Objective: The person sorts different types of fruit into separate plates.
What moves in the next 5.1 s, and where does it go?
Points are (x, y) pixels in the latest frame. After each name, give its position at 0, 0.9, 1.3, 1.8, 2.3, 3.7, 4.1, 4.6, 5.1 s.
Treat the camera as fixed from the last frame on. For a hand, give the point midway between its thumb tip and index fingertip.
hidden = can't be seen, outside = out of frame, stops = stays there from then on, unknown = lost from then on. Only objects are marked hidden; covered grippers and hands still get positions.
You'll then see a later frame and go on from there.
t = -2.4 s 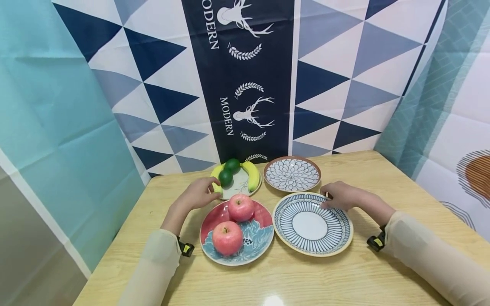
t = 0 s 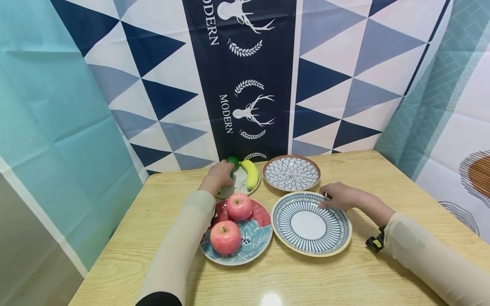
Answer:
green avocado: (230, 174) (240, 171) (257, 173) (273, 180) (289, 197) (296, 228) (292, 230) stops
left hand: (240, 177) (252, 173) (270, 175) (287, 185) (302, 204) (309, 238) (319, 229) (307, 203) (284, 176)

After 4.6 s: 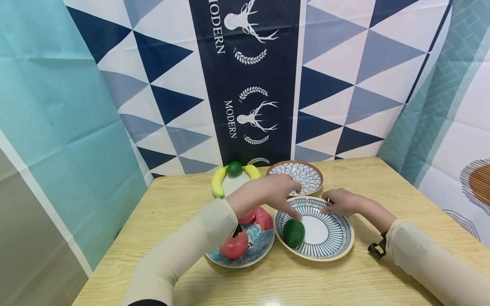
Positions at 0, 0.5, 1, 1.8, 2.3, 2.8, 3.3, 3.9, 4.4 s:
left hand: (309, 206) (286, 179) (268, 165) (250, 166) stops

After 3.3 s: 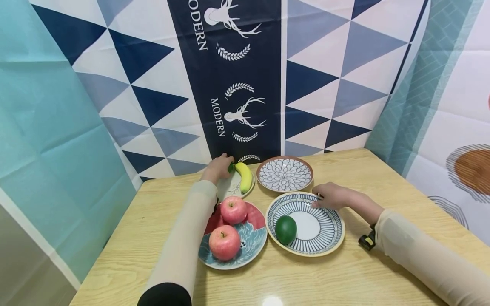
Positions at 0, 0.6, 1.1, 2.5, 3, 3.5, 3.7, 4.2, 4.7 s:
green avocado: (231, 167) (231, 166) (231, 164) (276, 176) (295, 198) (307, 219) (310, 226) (313, 231) (315, 234)
left hand: (240, 168) (239, 167) (241, 164) (289, 179) (309, 203) (320, 225) (323, 232) (325, 239) (326, 242)

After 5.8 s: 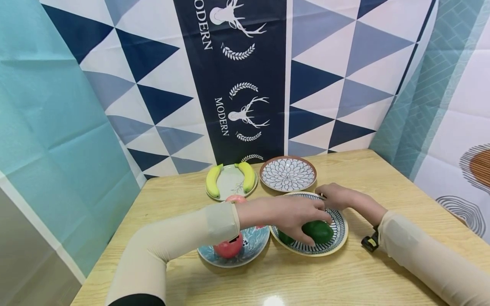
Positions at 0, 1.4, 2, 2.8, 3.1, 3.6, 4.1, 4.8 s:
left hand: (330, 234) (264, 163) (257, 165) (262, 175) (261, 176) (259, 177) (255, 180) (252, 177)

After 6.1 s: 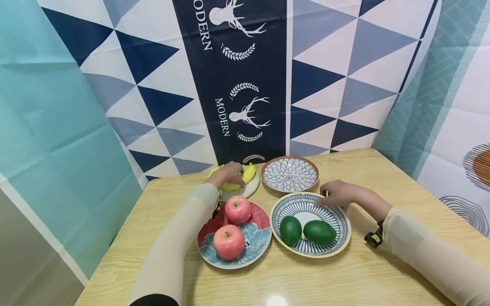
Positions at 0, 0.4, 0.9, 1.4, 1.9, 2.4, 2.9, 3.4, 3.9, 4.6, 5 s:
yellow banana: (243, 179) (243, 180) (243, 180) (243, 180) (243, 179) (249, 167) (270, 162) (290, 168) (299, 173) stops
left hand: (252, 180) (251, 182) (251, 182) (250, 182) (250, 181) (257, 171) (276, 165) (298, 170) (307, 174) (311, 179) (311, 179)
right hand: (327, 203) (329, 179) (322, 168) (319, 171) stops

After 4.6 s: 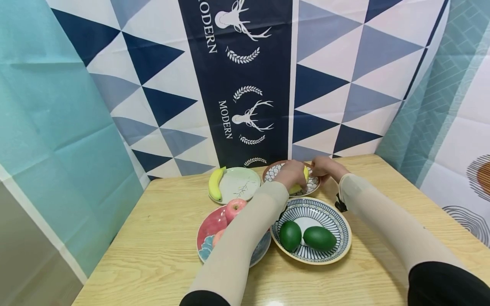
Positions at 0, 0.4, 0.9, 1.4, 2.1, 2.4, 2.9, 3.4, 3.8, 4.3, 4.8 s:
yellow banana: (214, 182) (214, 182) (214, 182) (214, 182) (213, 183) (214, 183) (215, 177) (233, 165) (255, 162) (281, 165) (281, 172)
left hand: (312, 183) (312, 184) (273, 167) (234, 168) (226, 179) (226, 179) (232, 174) (247, 163) (269, 158) (286, 164) (288, 169)

